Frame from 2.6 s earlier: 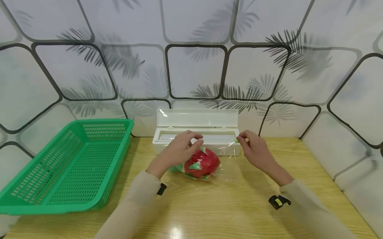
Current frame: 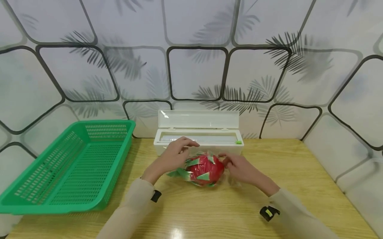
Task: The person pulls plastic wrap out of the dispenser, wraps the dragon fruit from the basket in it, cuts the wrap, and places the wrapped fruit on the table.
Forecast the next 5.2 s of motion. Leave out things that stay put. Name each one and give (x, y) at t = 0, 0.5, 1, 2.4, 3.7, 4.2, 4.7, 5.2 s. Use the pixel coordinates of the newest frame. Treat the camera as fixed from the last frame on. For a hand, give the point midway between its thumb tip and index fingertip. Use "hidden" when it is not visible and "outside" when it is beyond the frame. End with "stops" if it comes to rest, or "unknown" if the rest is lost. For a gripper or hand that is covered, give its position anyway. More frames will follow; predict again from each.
red dragon fruit: (203, 169) (204, 173) (204, 172) (203, 174) (203, 177) stops
clear plastic wrap sheet: (206, 164) (206, 168) (206, 167) (205, 168) (206, 169) (206, 167) (213, 172) (213, 172)
left hand: (194, 148) (192, 161) (193, 157) (191, 162) (194, 164) (189, 155) (212, 143) (225, 140)
right hand: (223, 159) (222, 163) (223, 160) (221, 161) (212, 164) (221, 154) (238, 142) (238, 146)

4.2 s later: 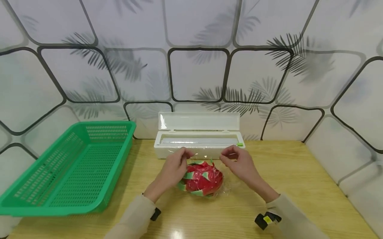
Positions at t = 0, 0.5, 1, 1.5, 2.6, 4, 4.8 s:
clear plastic wrap sheet: (207, 169) (214, 174) stops
left hand: (189, 156) (213, 144) (226, 141) (240, 143) (238, 145) (235, 145) (233, 145)
right hand: (221, 155) (239, 144) (239, 147) (241, 142) (237, 143) stops

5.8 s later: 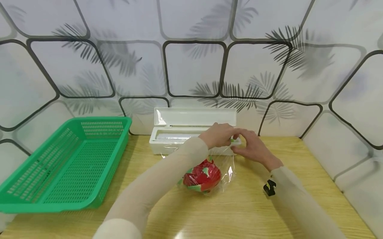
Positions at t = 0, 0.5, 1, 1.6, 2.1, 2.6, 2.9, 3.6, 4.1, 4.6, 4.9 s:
small green cutter slider: (232, 139) (229, 139) (224, 140) stops
left hand: (232, 140) (230, 142) (223, 142) stops

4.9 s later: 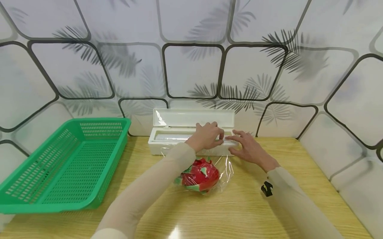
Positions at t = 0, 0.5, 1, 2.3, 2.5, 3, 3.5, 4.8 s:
small green cutter slider: (220, 140) (219, 140) (217, 140) (214, 140) (213, 140) (211, 140) (209, 140) (207, 140)
left hand: (221, 141) (220, 141) (219, 140) (215, 140) (215, 140) (212, 140) stops

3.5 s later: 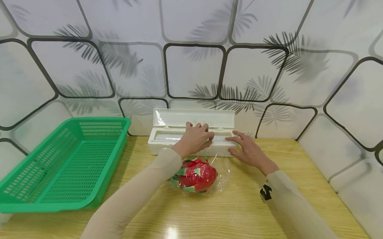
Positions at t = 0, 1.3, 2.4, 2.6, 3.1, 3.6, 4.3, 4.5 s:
small green cutter slider: (209, 141) (207, 141) (206, 141) (205, 141) (204, 141) (202, 141) stops

